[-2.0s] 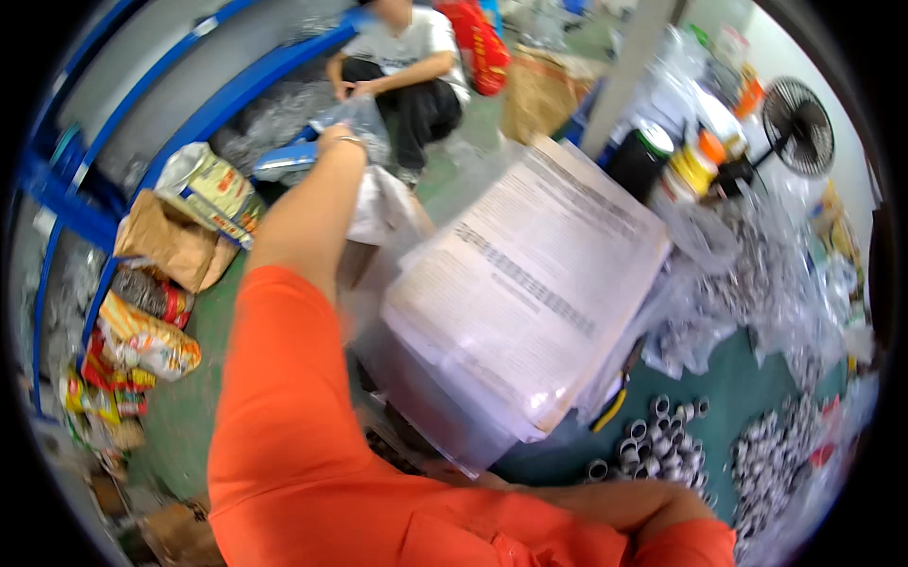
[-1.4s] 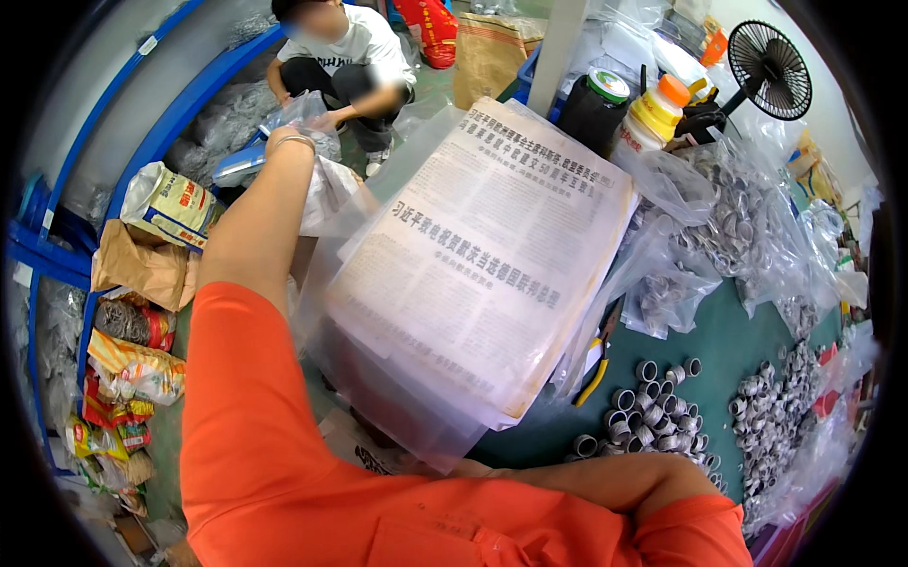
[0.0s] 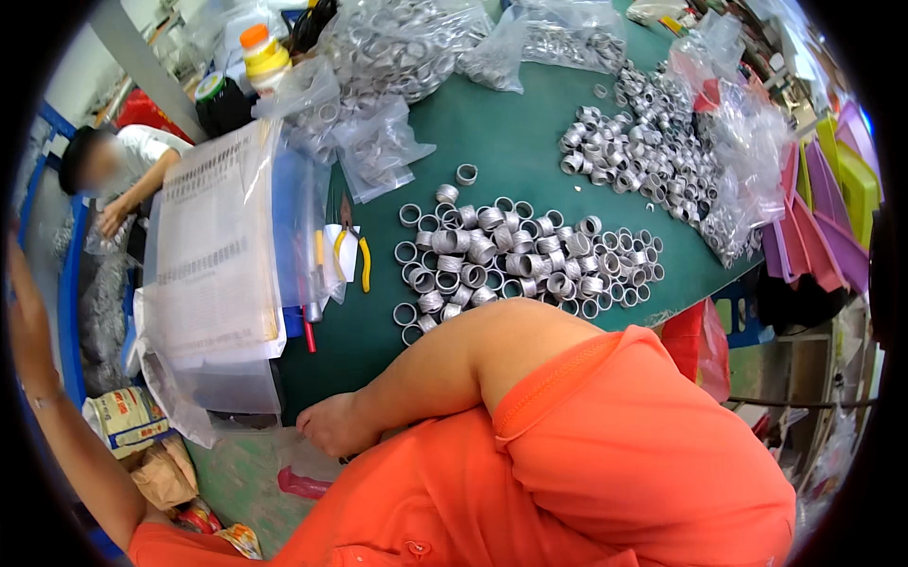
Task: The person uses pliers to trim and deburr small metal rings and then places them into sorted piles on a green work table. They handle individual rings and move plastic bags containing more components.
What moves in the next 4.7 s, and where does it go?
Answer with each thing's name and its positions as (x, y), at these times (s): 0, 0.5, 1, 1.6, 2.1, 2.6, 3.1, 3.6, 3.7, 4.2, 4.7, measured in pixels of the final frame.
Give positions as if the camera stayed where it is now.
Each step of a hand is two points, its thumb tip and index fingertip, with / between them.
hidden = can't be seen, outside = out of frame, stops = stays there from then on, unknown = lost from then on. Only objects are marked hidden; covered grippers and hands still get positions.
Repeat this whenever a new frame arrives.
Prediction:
silver metal ring: hidden hidden hidden hidden hidden (607, 172) (614, 191) (721, 304) hidden hidden hidden
right hand: (348, 451)/(339, 444) (532, 315)/(518, 308) (593, 169)/(594, 164) (588, 130)/(590, 136) (532, 7)/(523, 8) (609, 183)/(609, 176) (623, 188)/(615, 189) (720, 303)/(720, 297) (711, 325)/(711, 317) (641, 191)/(648, 185) (656, 216)/(674, 192)

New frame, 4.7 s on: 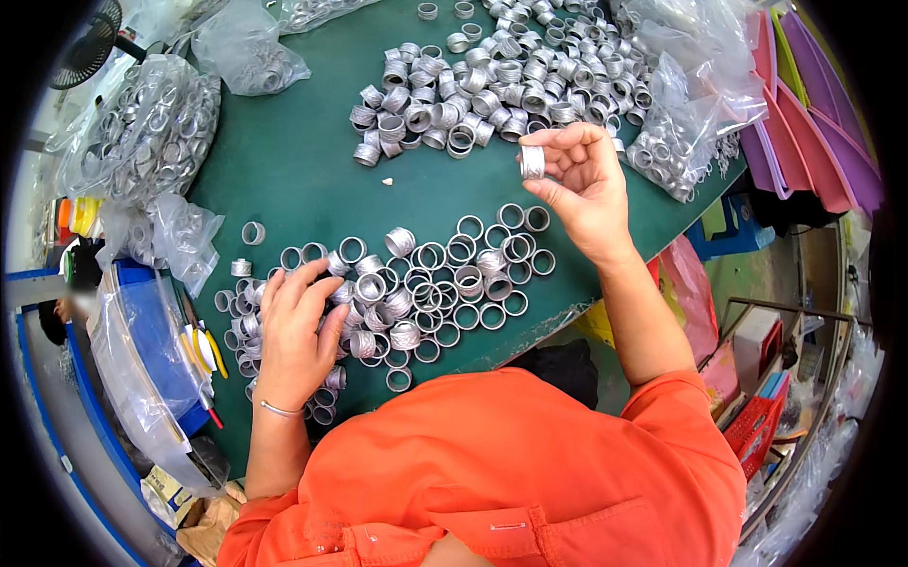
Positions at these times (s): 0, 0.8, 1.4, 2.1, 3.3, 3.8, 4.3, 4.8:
silver metal ring: (532, 162) (400, 291) (386, 305) (383, 304) (376, 302) (376, 308) (333, 230) (344, 232)
silver metal ring: hidden hidden hidden hidden hidden hidden (465, 136) (462, 161)
left hand: (337, 309)/(333, 283) (388, 313)/(377, 269) (386, 329)/(356, 291) (385, 329)/(369, 292) (389, 326)/(364, 300) (388, 330)/(371, 320) (329, 239)/(329, 217) (353, 240)/(349, 206)
right hand: (528, 185)/(555, 138) (411, 317)/(398, 279) (408, 322)/(399, 308) (405, 317)/(417, 274) (401, 308)/(410, 293) (397, 313)/(391, 293) (477, 144)/(470, 132) (470, 177)/(471, 159)

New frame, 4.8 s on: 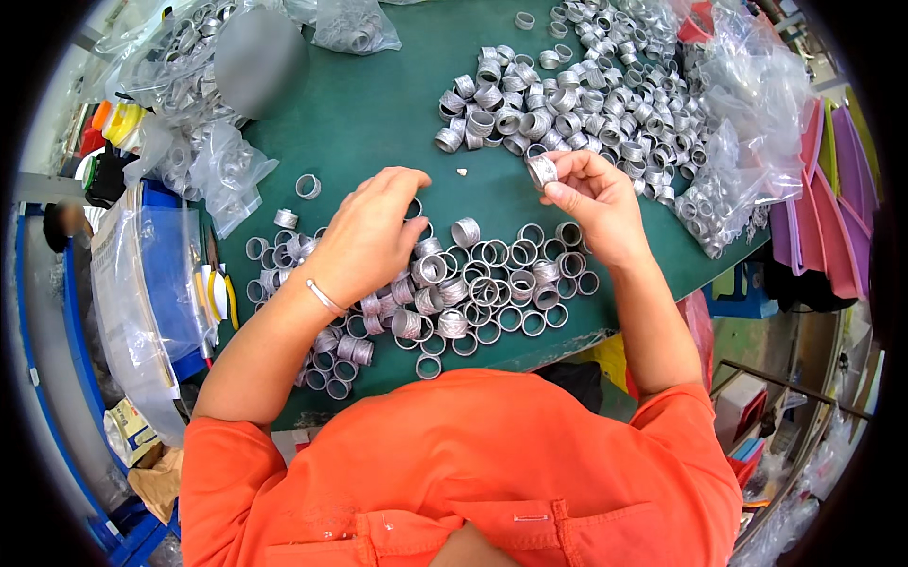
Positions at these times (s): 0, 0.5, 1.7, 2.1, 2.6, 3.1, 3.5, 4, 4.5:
silver metal ring: (542, 172) (628, 211) hidden hidden hidden hidden hidden hidden hidden
silver metal ring: hidden hidden (563, 149) (488, 218) stops
silver metal ring: hidden hidden hidden hidden (525, 149) (605, 205) hidden hidden hidden
left hand: (418, 219)/(424, 185) (472, 240)/(473, 214) (467, 260)/(471, 234) (476, 266)/(490, 224) (468, 262)/(476, 233) (472, 263)/(483, 224) (467, 265)/(478, 222) stops
right hand: (546, 188)/(550, 173) (624, 228)/(629, 194) (552, 168)/(557, 161) (508, 178)/(517, 169) (534, 145)/(528, 133) (617, 205)/(614, 193) (703, 289)/(704, 282) (614, 167)/(614, 157) (714, 311)/(715, 298)

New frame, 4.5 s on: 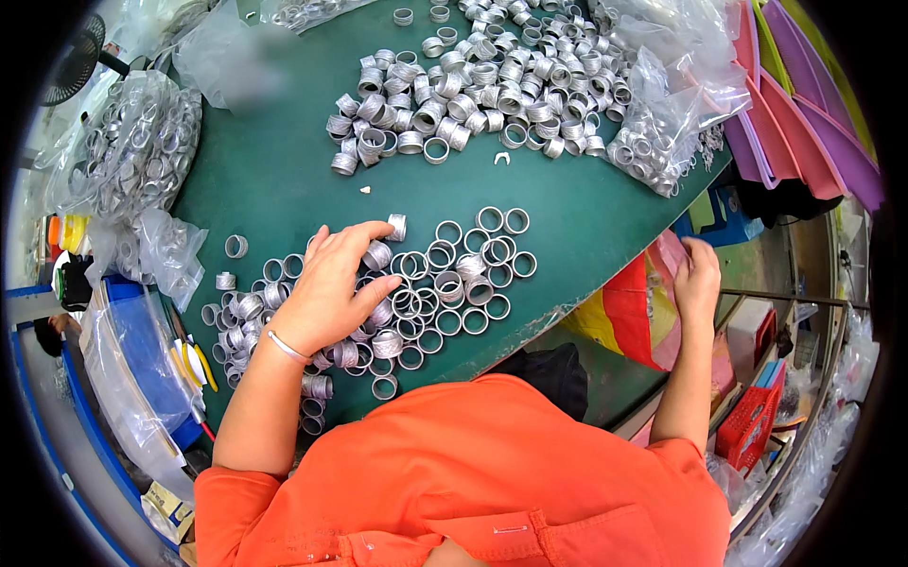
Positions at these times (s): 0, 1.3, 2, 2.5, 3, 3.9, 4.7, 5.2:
silver metal ring: hidden (448, 145) (448, 145) (467, 159) (407, 210) (399, 222) hidden hidden
silver metal ring: hidden hidden (438, 132) (438, 132) (438, 132) (450, 156) (392, 204) (392, 204)
silver metal ring: hidden (404, 144) (404, 144) (404, 144) (404, 144) (404, 144) (414, 144) (437, 166)
left hand: (393, 282)/(388, 231) (397, 242)/(389, 207) (384, 246)/(392, 200) (409, 248)/(404, 219) (411, 230)/(387, 184) (380, 245)/(390, 222) (396, 243)/(405, 193) (409, 219)/(413, 200)
right hand: (687, 251)/(685, 238) (429, 228)/(438, 179) (442, 224)/(426, 207) (474, 154)/(476, 127) (450, 171)/(448, 146) (467, 150)/(460, 138) (430, 141)/(435, 138) (453, 164)/(448, 178)

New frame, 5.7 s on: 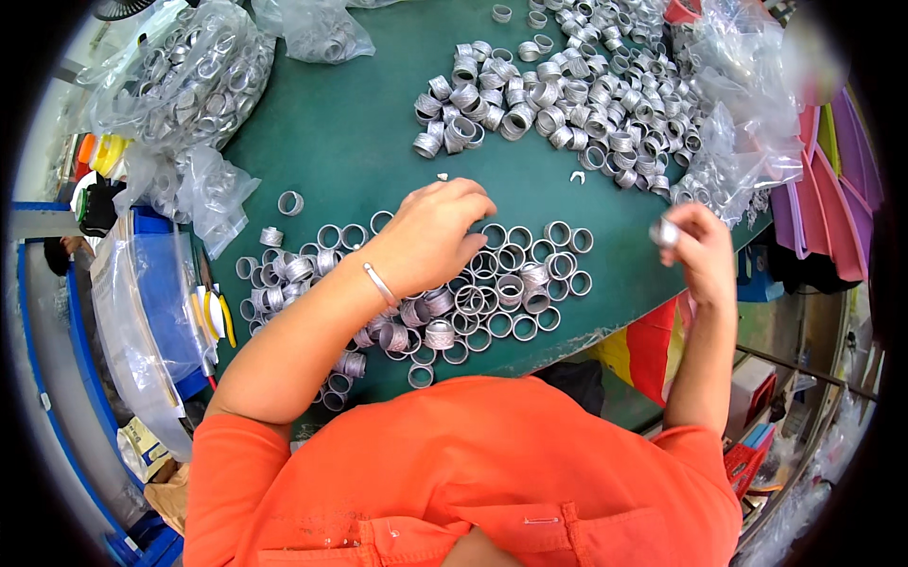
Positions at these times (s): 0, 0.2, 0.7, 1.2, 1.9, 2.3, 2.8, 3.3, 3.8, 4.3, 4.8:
silver metal ring: (664, 234) (704, 315) hidden hidden hidden hidden hidden hidden hidden hidden hidden
silver metal ring: hidden hidden hidden (528, 122) (478, 263) (461, 260) (461, 260) (461, 260) (461, 260) hidden hidden
silver metal ring: (426, 145) (426, 145) (426, 145) (426, 145) (426, 145) (423, 168) (437, 207) (421, 200) (407, 194) hidden hidden
silver metal ring: hidden hidden hidden hidden hidden hidden hidden (459, 140) (497, 172) hidden hidden
silver metal ring: hidden hidden hidden hidden hidden hidden hidden hidden (467, 135) (475, 134) (494, 184)
left hand: (476, 235)/(486, 213) (474, 231)/(486, 207) (470, 244)/(484, 208) (446, 222)/(440, 211) (405, 223)/(405, 209) (403, 216)/(400, 201) (430, 213)/(430, 190) (407, 228)/(405, 201) (416, 215)/(416, 181) (441, 233)/(458, 213) (432, 240)/(438, 215)
right hand: (664, 235)/(664, 227) (708, 304)/(710, 301) (531, 125)/(547, 127) (529, 121)/(539, 121) (515, 232)/(491, 229) (440, 183)/(433, 169) (468, 213)/(465, 206) (475, 152)/(479, 141) (511, 194)/(519, 148) (499, 156)/(489, 142) (502, 202)/(508, 190)

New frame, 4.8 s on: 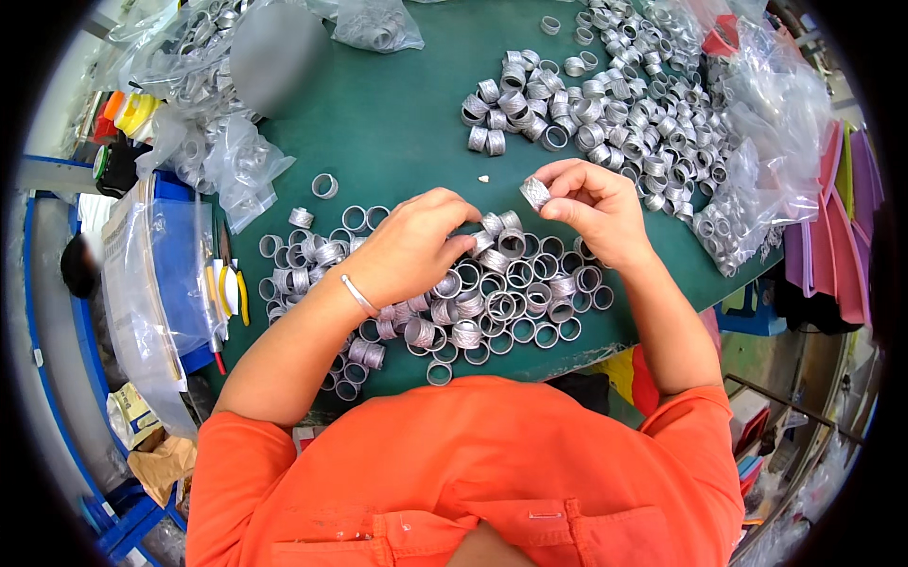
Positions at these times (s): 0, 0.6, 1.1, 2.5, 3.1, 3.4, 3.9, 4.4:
silver metal ring: (495, 142) (495, 142) (532, 174) hidden hidden hidden hidden hidden
silver metal ring: (346, 390) (346, 390) (346, 390) (346, 390) (346, 390) (346, 390) (347, 388) (347, 413)
left hand: (467, 240)/(475, 216) (473, 246)/(468, 231) (456, 231)/(456, 209) (440, 195)/(452, 169) (220, 289)/(214, 262) (262, 354)/(257, 343) (362, 392)/(347, 380) (351, 409)/(339, 390)
right hand: (541, 211)/(547, 200) (502, 150)/(515, 144) (526, 172)/(510, 173) (710, 303)/(711, 292) (575, 251)/(562, 243) (511, 311)/(496, 308) (407, 379)/(384, 376) (398, 357)/(373, 349)

